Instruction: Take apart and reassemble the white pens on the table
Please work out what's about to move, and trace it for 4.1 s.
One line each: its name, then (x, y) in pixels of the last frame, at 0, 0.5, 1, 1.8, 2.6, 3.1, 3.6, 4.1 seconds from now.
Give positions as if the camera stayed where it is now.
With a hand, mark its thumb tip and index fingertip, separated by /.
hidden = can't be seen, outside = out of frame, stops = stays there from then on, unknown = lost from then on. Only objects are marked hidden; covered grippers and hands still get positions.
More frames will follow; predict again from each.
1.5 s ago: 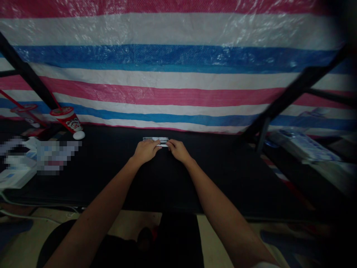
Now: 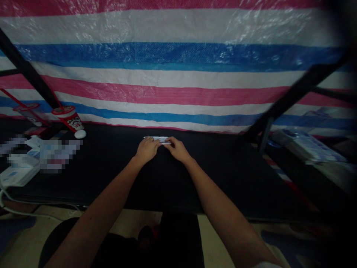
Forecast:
left hand: (161, 144)/(159, 144) (161, 144)/(159, 144) (160, 144)/(160, 143) (156, 140)/(156, 138) (146, 130)/(155, 137) (140, 127)/(154, 137) stops
right hand: (166, 144)/(165, 143) (165, 145)/(164, 143) (168, 143)/(166, 146) (170, 138)/(168, 137) (172, 138)/(171, 137) stops

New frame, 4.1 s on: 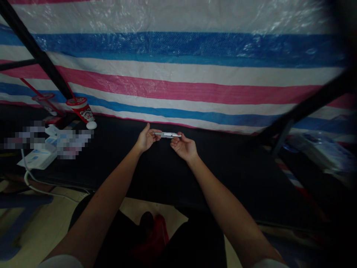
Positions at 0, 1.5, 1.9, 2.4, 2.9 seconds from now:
left hand: (148, 121)/(161, 132) (158, 140)/(159, 138) (156, 140)/(157, 138) (156, 139)/(156, 139) (149, 132)/(148, 137)
right hand: (180, 134)/(180, 133) (178, 141)/(175, 139) (177, 141)/(175, 139) (178, 140)/(176, 139) (183, 137)/(181, 137)

